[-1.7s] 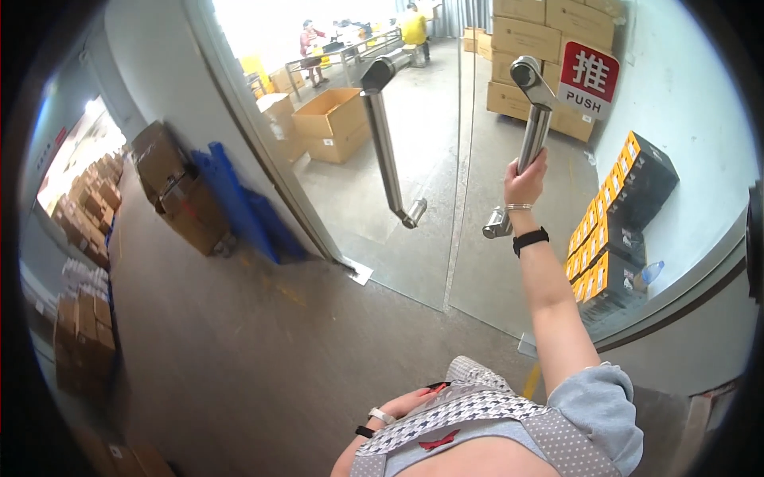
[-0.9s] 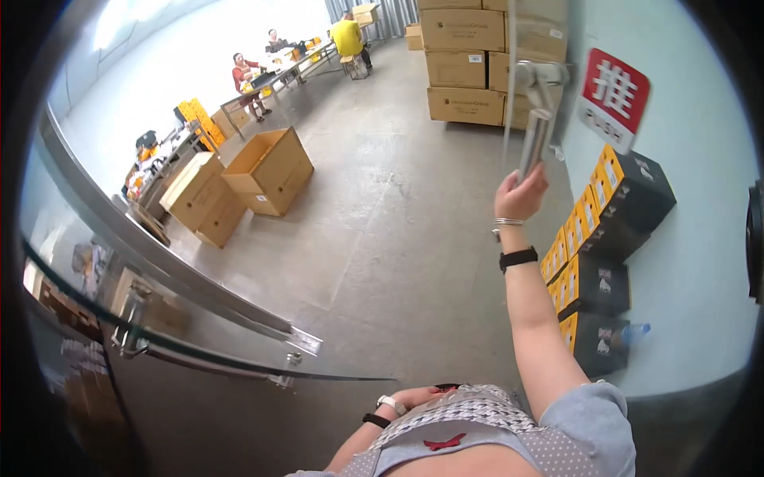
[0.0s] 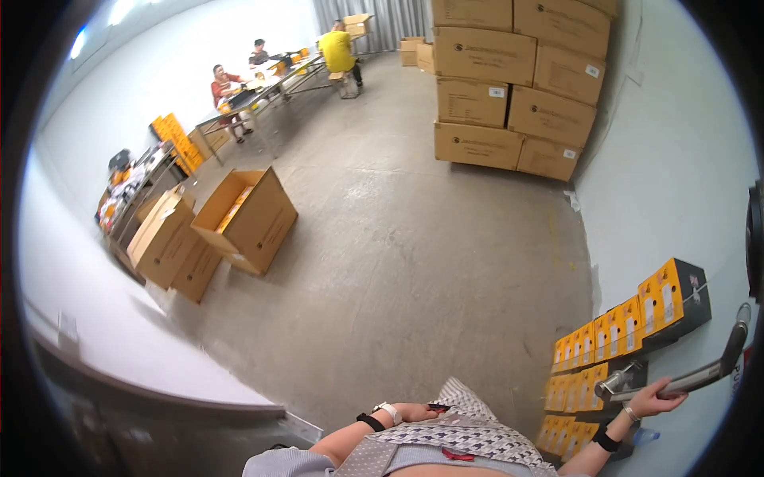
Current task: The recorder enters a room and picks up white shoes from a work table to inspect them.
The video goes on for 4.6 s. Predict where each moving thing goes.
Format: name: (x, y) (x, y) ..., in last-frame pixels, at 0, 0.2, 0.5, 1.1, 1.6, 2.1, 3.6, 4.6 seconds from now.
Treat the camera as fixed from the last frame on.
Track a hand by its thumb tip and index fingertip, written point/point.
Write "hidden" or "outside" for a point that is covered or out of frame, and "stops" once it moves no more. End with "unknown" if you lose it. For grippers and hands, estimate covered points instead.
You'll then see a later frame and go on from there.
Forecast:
left hand: (441, 414)/(440, 412) (410, 380)/(412, 382) (368, 313)/(373, 322) (321, 217)/(328, 224) (304, 169)/(308, 178) (321, 145)/(325, 152) (322, 98)/(323, 101) (302, 84)/(303, 86)

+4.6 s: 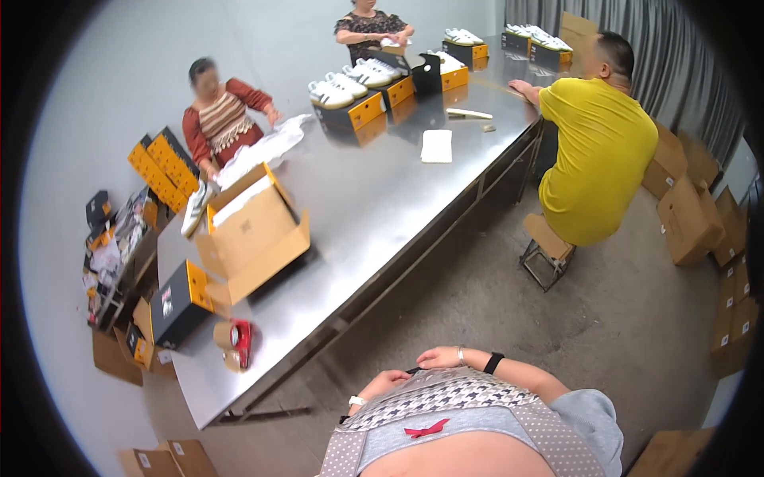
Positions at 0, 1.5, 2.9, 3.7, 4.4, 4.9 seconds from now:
left hand: (409, 383)/(411, 382) (409, 261)/(393, 238) (637, 306)/(629, 310) (665, 240)/(660, 245) (641, 171)/(638, 175) (623, 135)/(618, 141)
right hand: (419, 367)/(417, 365) (462, 196)/(470, 182) (626, 372)/(623, 375) (661, 280)/(660, 281) (641, 211)/(641, 214) (618, 149)/(616, 150)

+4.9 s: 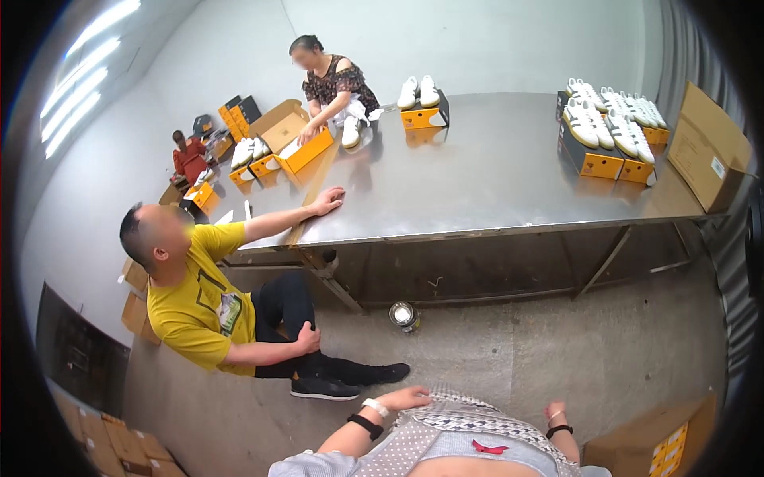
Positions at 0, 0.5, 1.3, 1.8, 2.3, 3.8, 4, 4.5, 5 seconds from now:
left hand: (431, 402)/(428, 396) (437, 256)/(426, 246) (426, 224)/(404, 226) (423, 226)/(403, 232) (422, 227)/(402, 233) unknown
right hand: (548, 403)/(547, 401) (590, 309)/(593, 307) (616, 210)/(629, 207) (619, 215)/(629, 216) (628, 221)/(635, 220) (593, 208)/(600, 207) (594, 207)/(601, 205) (616, 214)/(624, 213) (628, 225)/(631, 220)

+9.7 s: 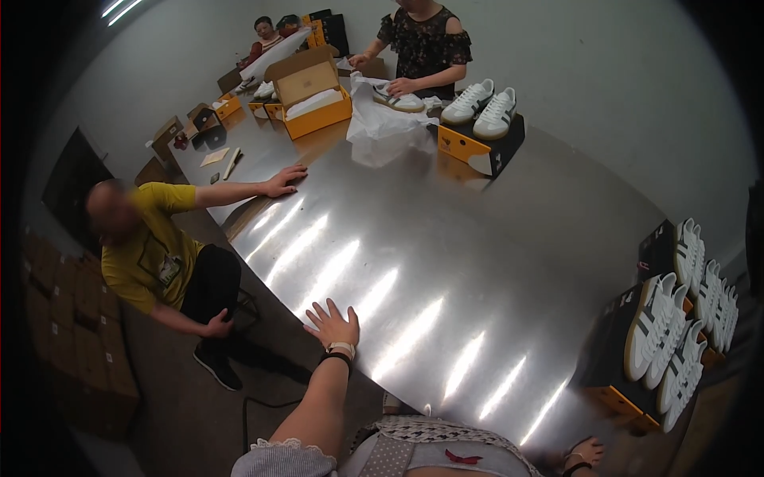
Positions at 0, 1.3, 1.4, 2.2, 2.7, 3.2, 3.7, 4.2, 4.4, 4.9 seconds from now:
right hand: (589, 445)/(598, 443) (596, 440)/(604, 447) (596, 439)/(604, 446) (573, 354)/(583, 357) (595, 440)/(601, 447) (589, 442)/(597, 440) (590, 442)/(599, 443) (594, 439)/(600, 448) (594, 440)/(600, 450) (588, 443)/(599, 445)

